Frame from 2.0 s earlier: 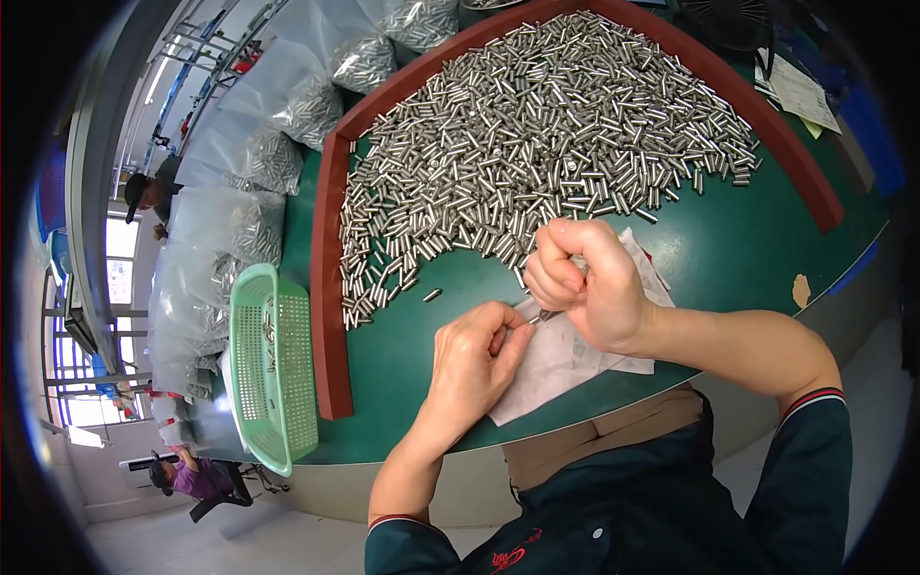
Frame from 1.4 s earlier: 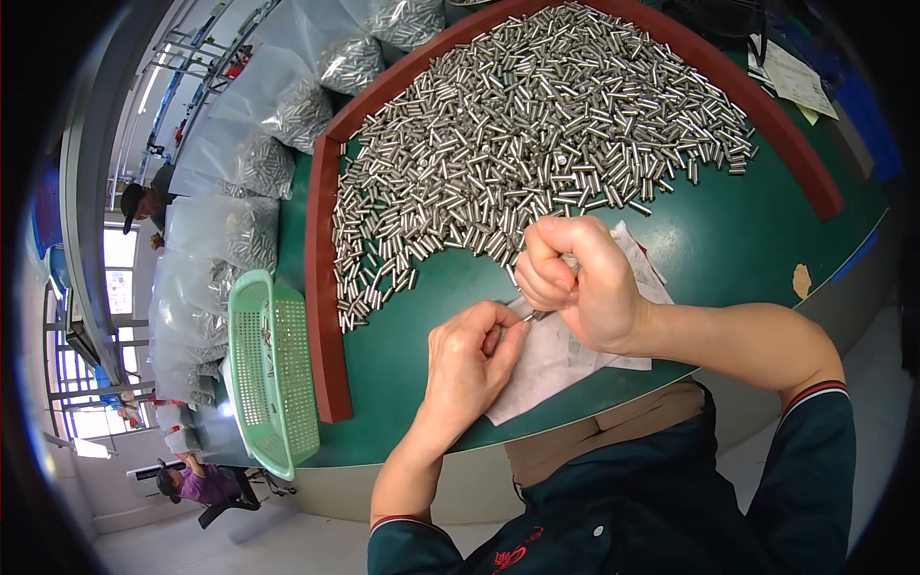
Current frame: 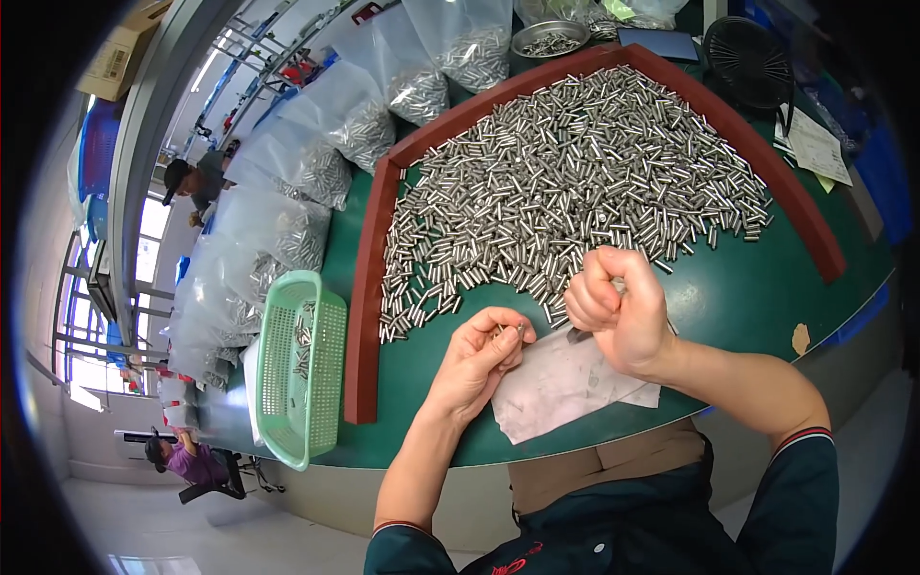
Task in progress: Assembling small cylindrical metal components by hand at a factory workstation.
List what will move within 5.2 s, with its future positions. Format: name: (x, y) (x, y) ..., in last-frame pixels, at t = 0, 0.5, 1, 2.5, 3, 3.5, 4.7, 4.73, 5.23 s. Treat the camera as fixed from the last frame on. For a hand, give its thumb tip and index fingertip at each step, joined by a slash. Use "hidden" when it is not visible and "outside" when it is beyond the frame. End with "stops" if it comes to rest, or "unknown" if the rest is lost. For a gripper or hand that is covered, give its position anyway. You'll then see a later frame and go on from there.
metal hand tool with dark tip: (578, 335) (579, 332) hidden (569, 349) (563, 351) hidden (569, 343) stops
left hand: (511, 330)/(518, 324) (495, 315)/(520, 310) (452, 307)/(441, 308) (540, 362)/(531, 362) (541, 363)/(534, 362) (543, 357)/(534, 359) (449, 293)/(443, 281) (449, 292)/(444, 278) (461, 297)/(452, 295)

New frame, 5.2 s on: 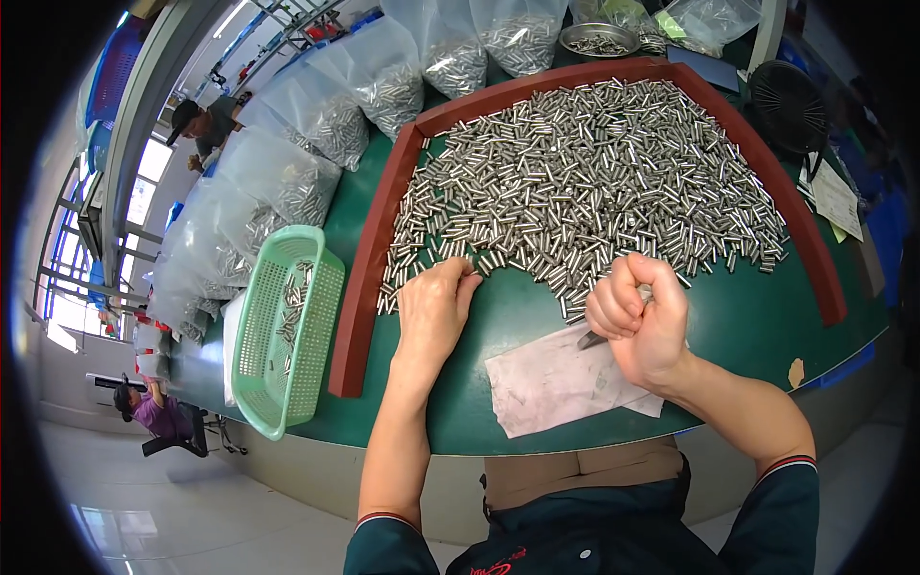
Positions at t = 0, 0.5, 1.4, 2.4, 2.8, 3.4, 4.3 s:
small steel pin: hidden (495, 288) (536, 324) (566, 352) hidden hidden (542, 337)
left hand: (471, 279)/(461, 274) (493, 298)/(489, 290) (530, 331)/(532, 322) (560, 363)/(554, 358) unknown

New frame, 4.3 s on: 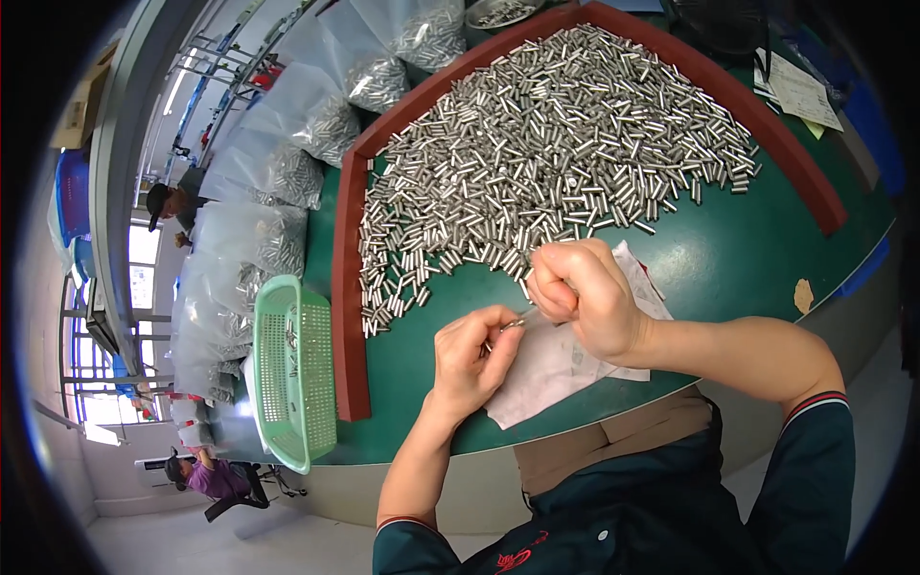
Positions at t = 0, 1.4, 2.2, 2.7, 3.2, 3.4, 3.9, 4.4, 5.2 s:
small steel pin: (513, 323) (479, 301) (472, 297) (463, 305) hidden hidden hidden hidden hidden
left hand: (515, 329)/(508, 322) (474, 306)/(480, 305) (457, 294)/(486, 287) (448, 290)/(467, 294) (266, 357)/(252, 352) (386, 313)/(380, 311) (443, 306)/(445, 294) (463, 303)/(450, 293) (480, 300)/(474, 294)

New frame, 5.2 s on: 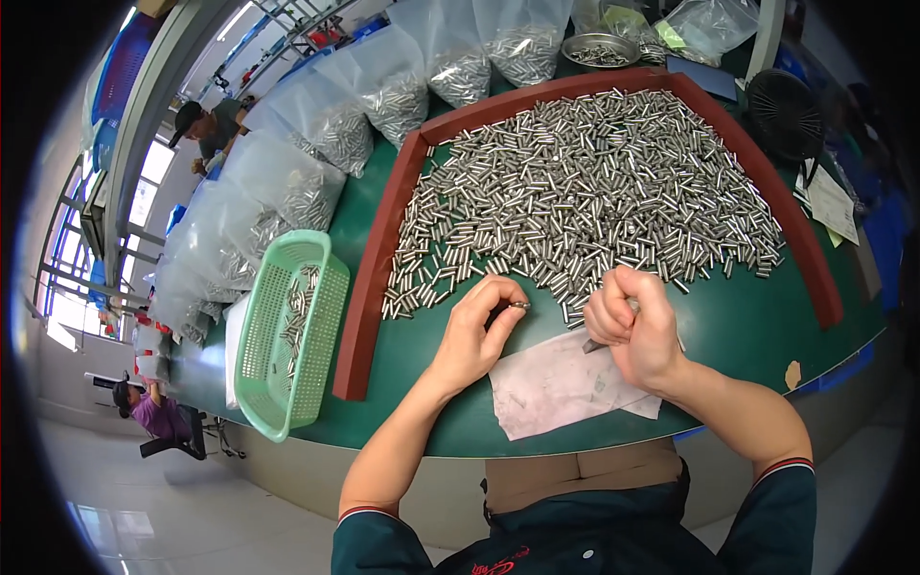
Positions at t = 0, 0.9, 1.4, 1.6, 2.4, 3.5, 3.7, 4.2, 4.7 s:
metal hand tool with dark tip: (594, 345) (585, 348) (582, 350) (581, 350) (571, 346) (562, 353) (567, 356) (567, 354) (597, 311)
small steel pin: (519, 305) (552, 354) (553, 359) (554, 358) (551, 354) (566, 349) (569, 348) (531, 317) (482, 325)
left hand: (517, 313)/(514, 305) (547, 364)/(543, 355) (548, 363)/(543, 358) (549, 364)/(544, 359) (547, 363)/(543, 355) (563, 361)/(553, 354) (561, 358)/(551, 351) (520, 313)/(544, 312) (472, 286)/(484, 312)
right hand: (614, 273)/(628, 321) (622, 276)/(628, 330) (610, 277)/(618, 328) (608, 277)/(617, 328) (597, 279)/(610, 332) (600, 311)/(614, 356) (604, 298)/(615, 346) (597, 291)/(610, 337) (637, 351)/(648, 340)

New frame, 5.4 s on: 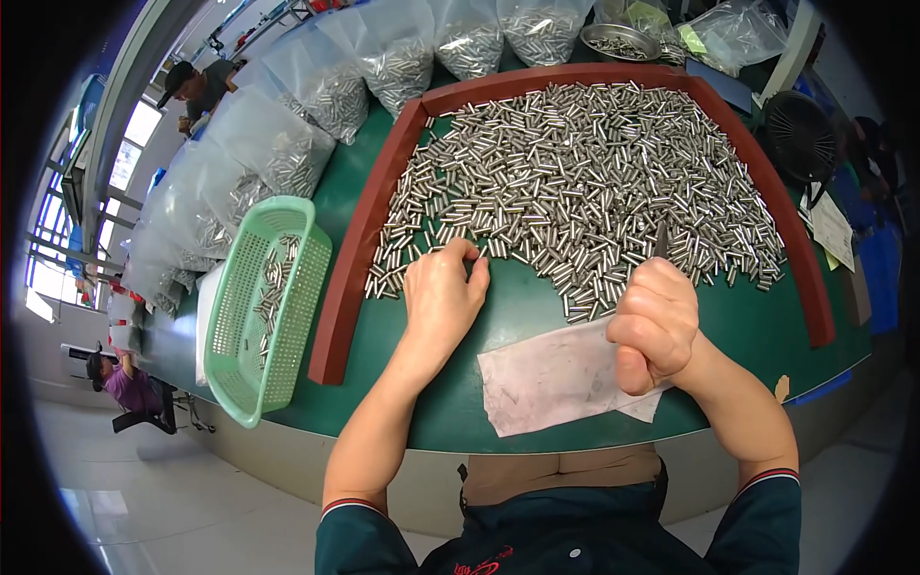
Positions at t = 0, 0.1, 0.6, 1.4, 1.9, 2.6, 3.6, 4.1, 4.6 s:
metal hand tool with dark tip: (661, 241) (659, 239) (637, 279) (597, 340) (595, 341) hidden hidden hidden (591, 345)
small steel pin: hidden hidden (526, 290) (564, 350) (563, 350) (562, 340) hidden hidden hidden
left hand: (479, 263)/(466, 262) (472, 263)/(464, 263) (514, 294)/(525, 286) (555, 356)/(546, 355) (554, 357)/(544, 356) (555, 344)/(545, 341) (461, 253)/(464, 242) (479, 267)/(477, 260) (500, 268)/(501, 255)
right hand: (612, 340)/(621, 331) (611, 337)/(621, 330) (653, 320)/(647, 325) (633, 264)/(635, 322) (624, 273)/(631, 326) (607, 302)/(612, 345) unknown

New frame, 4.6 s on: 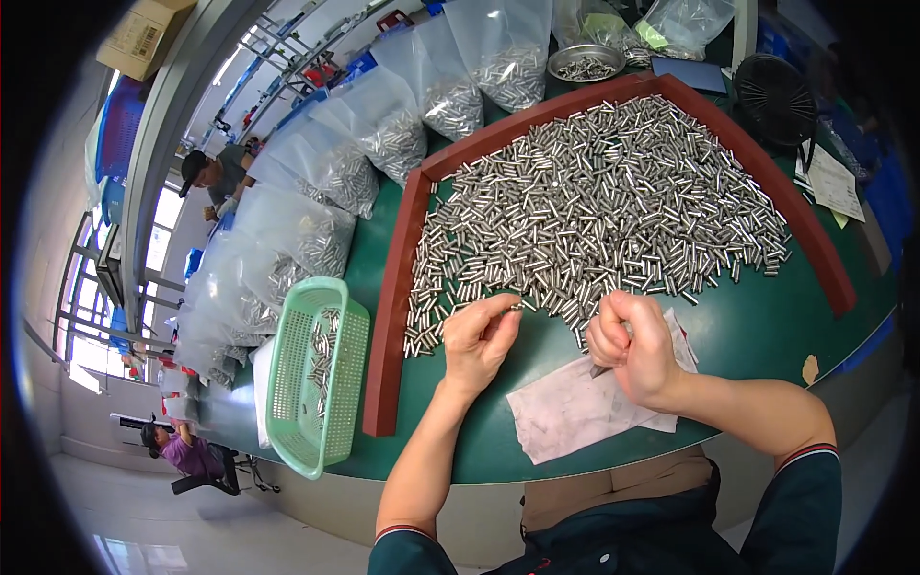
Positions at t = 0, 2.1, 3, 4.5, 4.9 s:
small steel pin: (515, 306) (537, 337) hidden hidden hidden
small steel pin: hidden hidden hidden (529, 323) (565, 368)
left hand: (513, 313)/(511, 302) (533, 341)/(533, 332) (482, 309)/(505, 334) (523, 323)/(531, 319) (562, 372)/(554, 367)

